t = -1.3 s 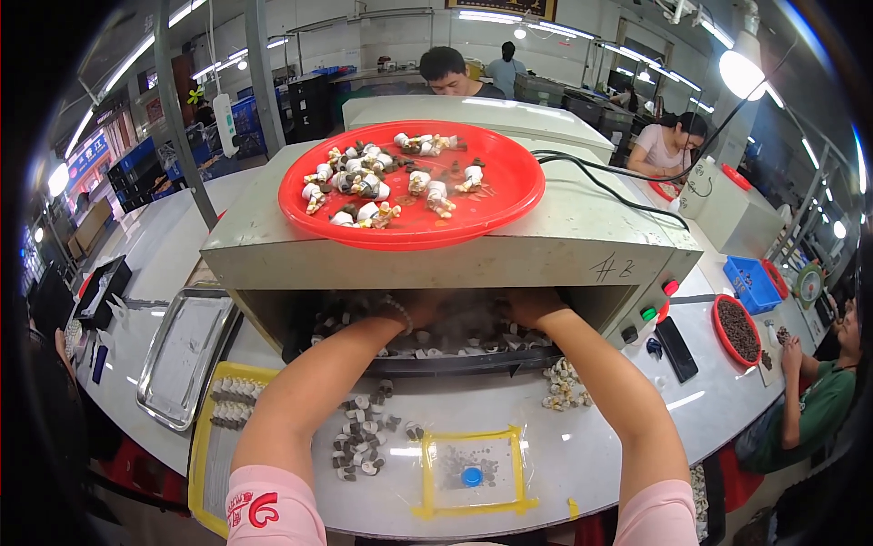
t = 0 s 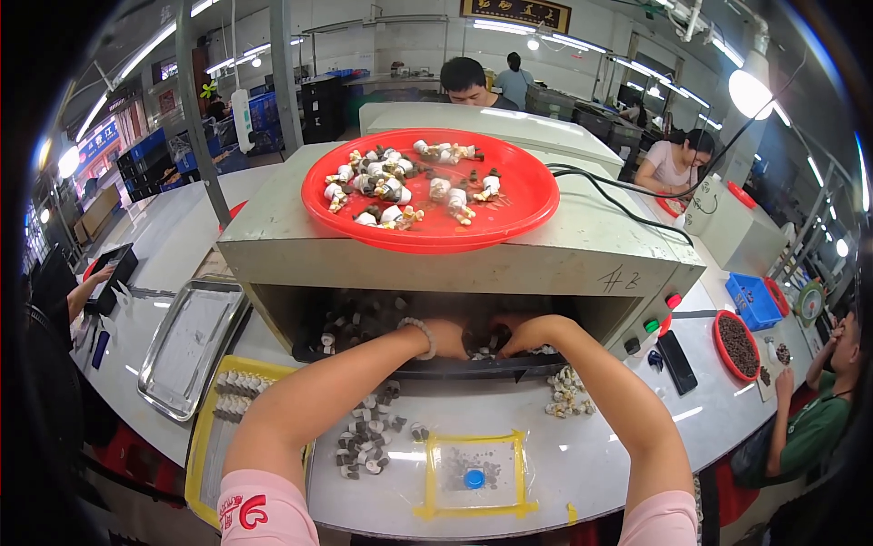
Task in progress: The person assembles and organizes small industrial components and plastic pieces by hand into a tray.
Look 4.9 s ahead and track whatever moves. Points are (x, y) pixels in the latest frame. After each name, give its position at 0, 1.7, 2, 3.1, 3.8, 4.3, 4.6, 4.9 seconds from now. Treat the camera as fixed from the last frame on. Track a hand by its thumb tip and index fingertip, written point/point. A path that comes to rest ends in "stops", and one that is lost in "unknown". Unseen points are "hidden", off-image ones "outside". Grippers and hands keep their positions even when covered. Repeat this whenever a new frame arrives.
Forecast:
bunch of dark and white plastic parts: (483, 341) (455, 326) (407, 396) (378, 409) stops
white and gold figurine torso: hidden hidden hidden hidden hidden hidden (576, 426) (546, 476)
left hand: (468, 368)/(470, 331) (452, 343)/(450, 315) (409, 416)/(402, 377) (407, 510)/(390, 488) (385, 494)/(372, 476) (388, 495)/(383, 479) (396, 493)/(394, 480) (397, 493)/(394, 481)
right hand: (496, 363)/(488, 333) (457, 345)/(453, 320) (414, 419)/(406, 383) (539, 409)/(555, 376) (545, 419)/(552, 394) (553, 417)/(556, 402) (574, 422)/(572, 412) (544, 484)/(550, 472)

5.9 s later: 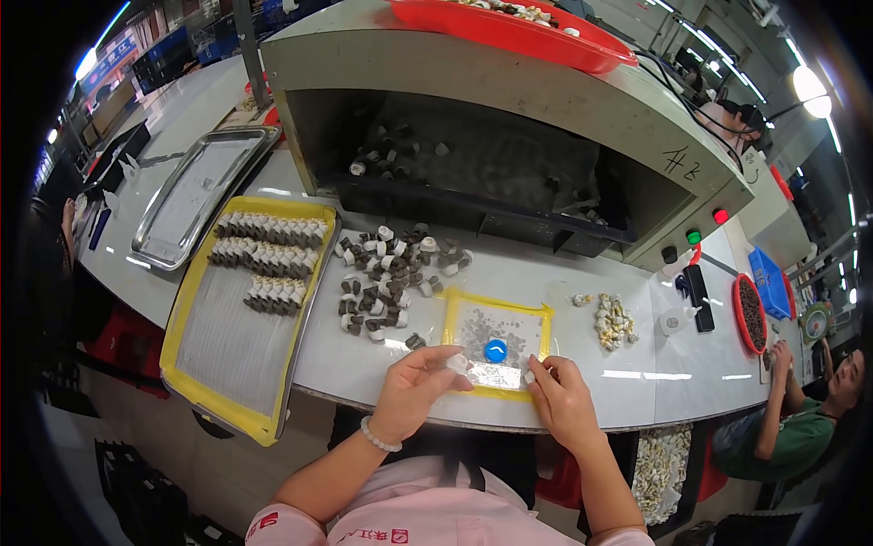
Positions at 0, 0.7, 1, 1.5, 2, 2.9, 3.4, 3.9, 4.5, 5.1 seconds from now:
dark figurine legs with white waist: (454, 363) (461, 369) (467, 370) (470, 369) (469, 373) (456, 378) (220, 314) (239, 303) stops
white and gold figurine torso: (533, 369) (501, 352) (502, 350) (504, 360) (487, 372) (470, 374) (227, 302) (247, 287) stops
dark figurine legs with white waist: (415, 341) (415, 341) (415, 341) (415, 341) (415, 341) (415, 341) (415, 341) (415, 341) (413, 347) (461, 367)
white and gold figurine torso: hidden hidden hidden hidden hidden (602, 333) (571, 349) (562, 357) (524, 352) (499, 349)
left hand: (447, 374)/(458, 349) (452, 377)/(457, 361) (457, 379)/(463, 362) (463, 378)/(468, 362) (461, 382)/(467, 365) (457, 392)/(452, 371) (230, 323)/(219, 311) (243, 313)/(240, 292) (423, 358)/(417, 332) (463, 384)/(461, 357)
right hand: (530, 387)/(533, 365) (504, 360)/(503, 345) (505, 357)/(504, 339) (505, 370)/(501, 349) (488, 383)/(485, 361) (591, 339)/(599, 325) (576, 358)/(580, 343) (564, 368)/(566, 353) (526, 362)/(528, 343) (504, 357)/(500, 340)

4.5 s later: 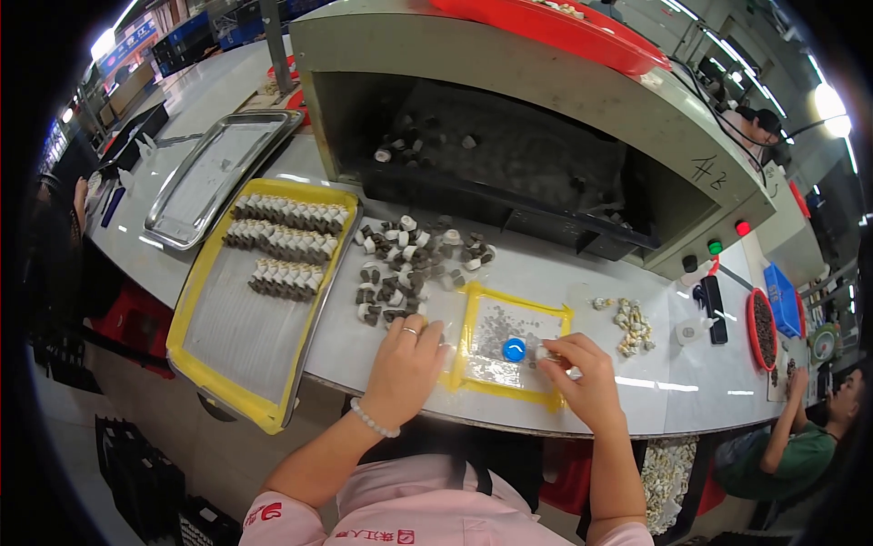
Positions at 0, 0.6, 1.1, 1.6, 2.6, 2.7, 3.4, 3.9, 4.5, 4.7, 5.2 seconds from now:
dark figurine legs with white waist: (434, 341) (482, 364) (491, 372) (495, 377) (244, 278) stops
white and gold figurine torso: (546, 354) (521, 349) (515, 365) (507, 375) (253, 266) (253, 265) (258, 260) stops
dark figurine legs with white waist: hidden hidden hidden hidden hidden hidden hidden (418, 339) (452, 363) (470, 363) (491, 370)
white and gold figurine torso: hidden hidden hidden hidden (611, 346) (606, 348) (579, 359) (557, 370) (521, 349) (523, 347) (515, 367)
left hand: (443, 353)/(439, 326) (482, 382)/(482, 354) (484, 389)/(484, 362) (482, 397)/(486, 375) (246, 284)/(242, 269) (247, 286)/(243, 269) (302, 324)/(296, 288) (413, 356)/(414, 332) (458, 376)/(458, 360) (475, 380)/(477, 362) (481, 384)/(488, 362)
right hand: (546, 363)/(550, 344) (524, 358)/(522, 340) (519, 378)/(514, 354) (507, 386)/(504, 366) (617, 353)/(621, 338) (612, 355)/(616, 340) (583, 373)/(583, 357) (558, 380)/(562, 365) (529, 360)/(522, 343) (532, 358)/(526, 338) (519, 383)/(517, 355)

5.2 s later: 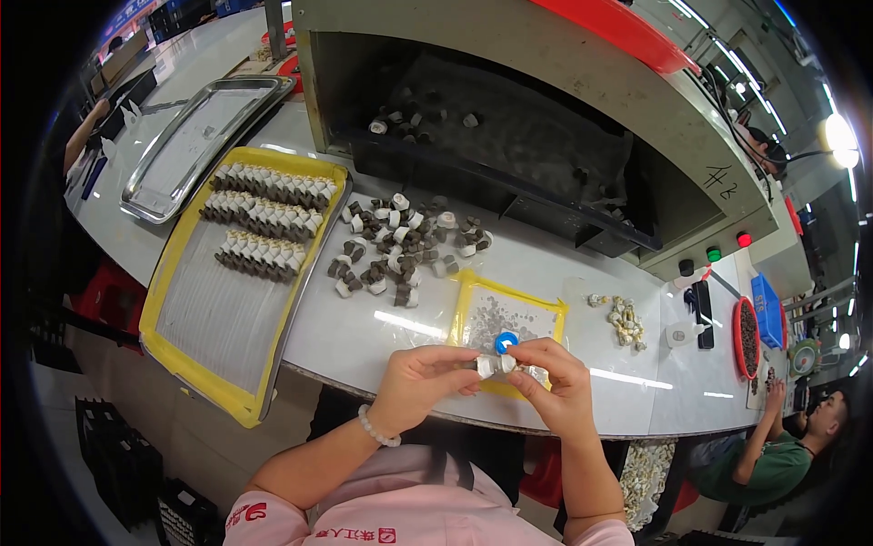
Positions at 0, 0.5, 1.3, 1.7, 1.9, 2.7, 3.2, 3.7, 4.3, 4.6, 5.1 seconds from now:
dark figurine legs with white waist: (482, 366) (481, 372) (205, 263) (212, 249) (208, 254) (216, 252) stops
white and gold figurine torso: (507, 363) (494, 371) (211, 252) (219, 238) (218, 237) (225, 235) stops
dark figurine legs with white waist: hidden hidden hidden hidden hidden (383, 324) (392, 346) (484, 366) (485, 370) (480, 373) (467, 385)
white and gold figurine torso: hidden hidden (618, 332) (560, 366) (551, 365) (527, 347) (512, 344) (514, 360) (498, 367) (495, 370) (486, 373)
left hand: (469, 378)/(477, 355) (467, 379)/(474, 360) (208, 275)/(200, 264) (216, 257)/(210, 244) (215, 266)/(208, 244) (381, 335)/(380, 309) (391, 365)/(395, 334) (474, 382)/(481, 351) (470, 386)/(480, 357) (469, 388)/(475, 361) (450, 393)/(456, 387)
right hand: (509, 379)/(508, 350) (494, 388)/(490, 363) (616, 349)/(618, 331) (561, 370)/(571, 358) (549, 373)/(559, 363) (529, 357)/(530, 339) (516, 353)/(513, 336) (514, 372)/(511, 349) (496, 379)/(493, 355) (536, 368)/(534, 348) (624, 352)/(636, 338)

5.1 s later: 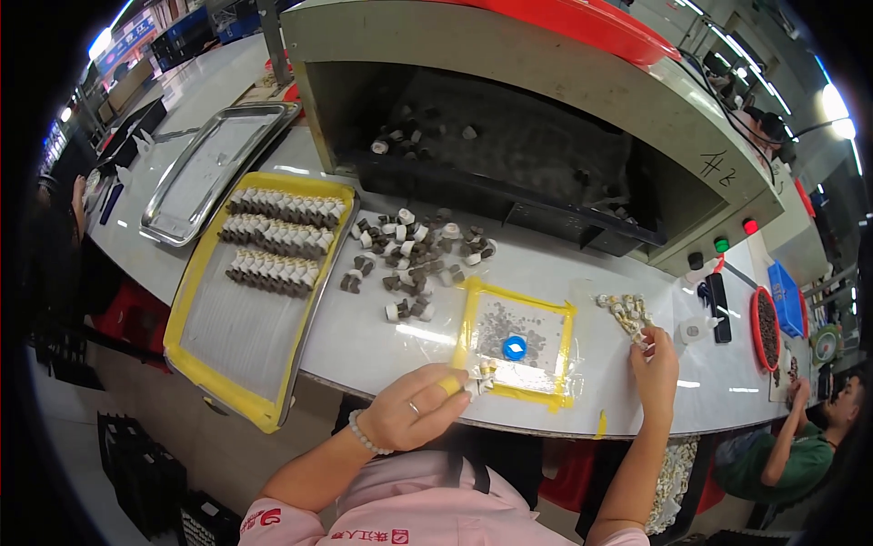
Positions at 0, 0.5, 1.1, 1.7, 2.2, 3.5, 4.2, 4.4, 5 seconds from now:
dark figurine legs with white waist: (468, 386) (487, 399) (500, 402) (262, 316) (222, 267) stops
white and gold figurine torso: (486, 374) (507, 397) (518, 402) (278, 305) (231, 255) stops
dark figurine legs with white waist: (397, 311) (397, 311) (397, 311) (397, 311) (397, 311) (397, 311) (452, 366) (476, 365) (479, 374)
white and gold figurine torso: hidden hidden hidden (648, 341) (588, 350) (518, 347) (523, 350) (515, 360) (494, 370)
left hand: (456, 397)/(460, 390) (476, 416)/(480, 412) (481, 413)/(492, 407) (257, 327)/(255, 308) (225, 268)/(221, 261) (409, 341)/(390, 322) (446, 353)/(461, 350) (471, 367)/(476, 355) (471, 375)/(468, 364)
right hand: (636, 350)/(647, 335) (501, 417)/(504, 383) (508, 416)/(512, 388) (645, 347)/(648, 334) (589, 357)/(589, 335) (523, 358)/(522, 341) (527, 362)/(524, 341) (517, 373)/(514, 351) (498, 384)/(493, 360)

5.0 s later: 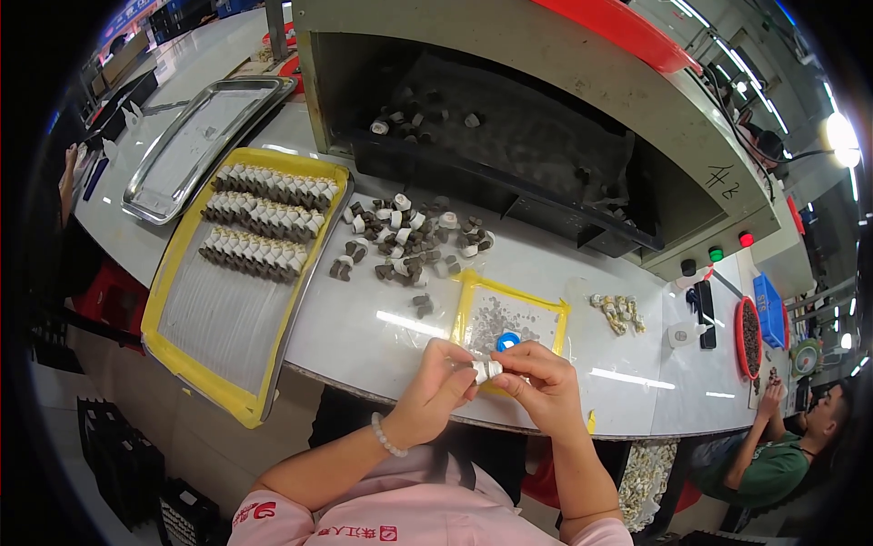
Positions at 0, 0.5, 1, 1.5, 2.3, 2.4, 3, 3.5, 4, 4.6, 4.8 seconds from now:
dark figurine legs with white waist: (479, 371) (492, 381) (201, 263) (196, 247) (197, 247) (197, 247) (197, 247) (197, 247) (197, 247) hidden hidden
white and gold figurine torso: (494, 367) (501, 379) (211, 249) (206, 233) (206, 230) (206, 230) (206, 230) (206, 230) (206, 230) hidden hidden
dark figurine legs with white waist: (421, 306) (421, 306) (421, 306) (421, 306) (421, 306) (422, 305) (467, 353) (483, 356) (483, 362) (406, 361) (262, 284)
white and gold figurine torso: hidden hidden (620, 325) (566, 345) (548, 341) (531, 344) (515, 343) (510, 355) (496, 362) (426, 356) (280, 274)
left hand: (467, 371)/(464, 359) (472, 383)/(472, 370) (215, 273)/(201, 259) (203, 255)/(195, 241) (426, 327)/(419, 291) (428, 316)/(420, 290) (468, 368)/(466, 341) (470, 367)/(476, 346) (468, 367)/(474, 350) (403, 372)/(398, 346) (263, 304)/(253, 285)
right hand: (494, 381)/(491, 357) (512, 385)/(510, 363) (617, 335)/(618, 321) (574, 355)/(571, 340) (550, 350)/(553, 331) (537, 353)/(538, 333) (522, 353)/(516, 332) (513, 369)/(509, 342) (498, 374)/(492, 348) (596, 316)/(592, 294) (611, 314)/(605, 295)

